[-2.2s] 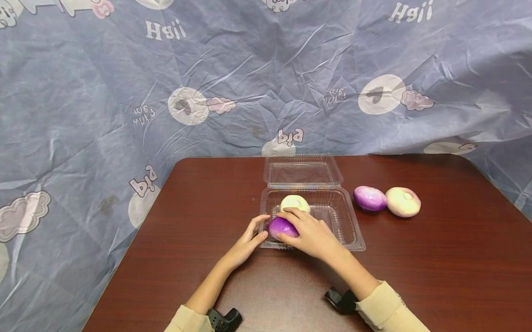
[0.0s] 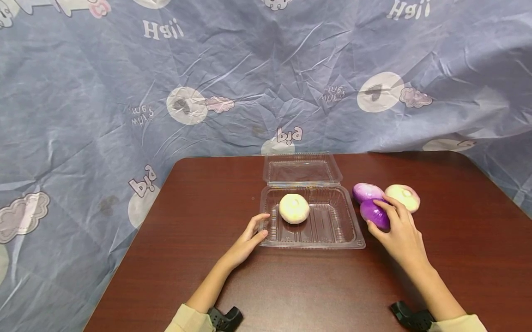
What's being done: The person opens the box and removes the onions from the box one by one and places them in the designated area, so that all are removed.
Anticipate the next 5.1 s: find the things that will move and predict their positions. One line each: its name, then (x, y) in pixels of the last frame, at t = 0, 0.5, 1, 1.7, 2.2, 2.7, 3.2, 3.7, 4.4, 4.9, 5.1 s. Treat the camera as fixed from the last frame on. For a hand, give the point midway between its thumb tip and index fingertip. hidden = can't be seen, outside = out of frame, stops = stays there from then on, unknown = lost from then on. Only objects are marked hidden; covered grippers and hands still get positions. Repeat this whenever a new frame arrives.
right hand: (379, 214) (376, 220) (375, 222) (374, 219) (363, 218) (338, 216) (304, 206) (292, 203) (290, 208) (292, 207) (294, 209)

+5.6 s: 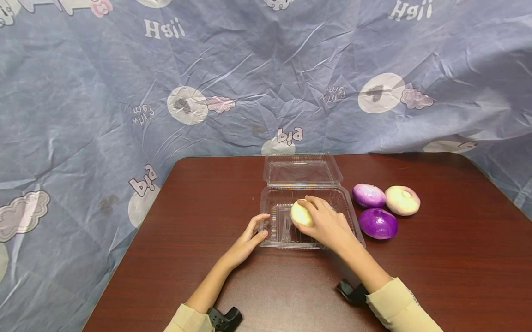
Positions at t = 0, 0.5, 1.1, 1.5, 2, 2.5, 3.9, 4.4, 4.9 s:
white onion: (306, 213) (316, 214) (339, 214) (365, 213) (398, 210) (415, 219) (413, 228) stops
right hand: (303, 213) (314, 214) (338, 214) (366, 212) (398, 204) (416, 211) (414, 216) (411, 209) (397, 194)

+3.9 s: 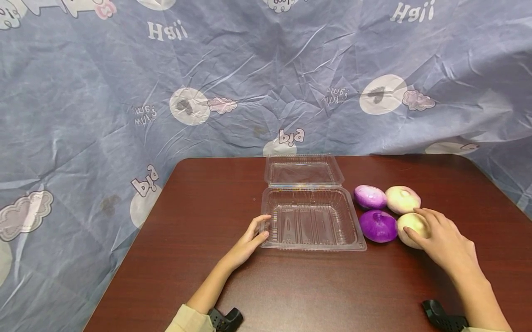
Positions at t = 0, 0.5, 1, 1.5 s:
right hand: (416, 218) (412, 211) (398, 196) (381, 188)

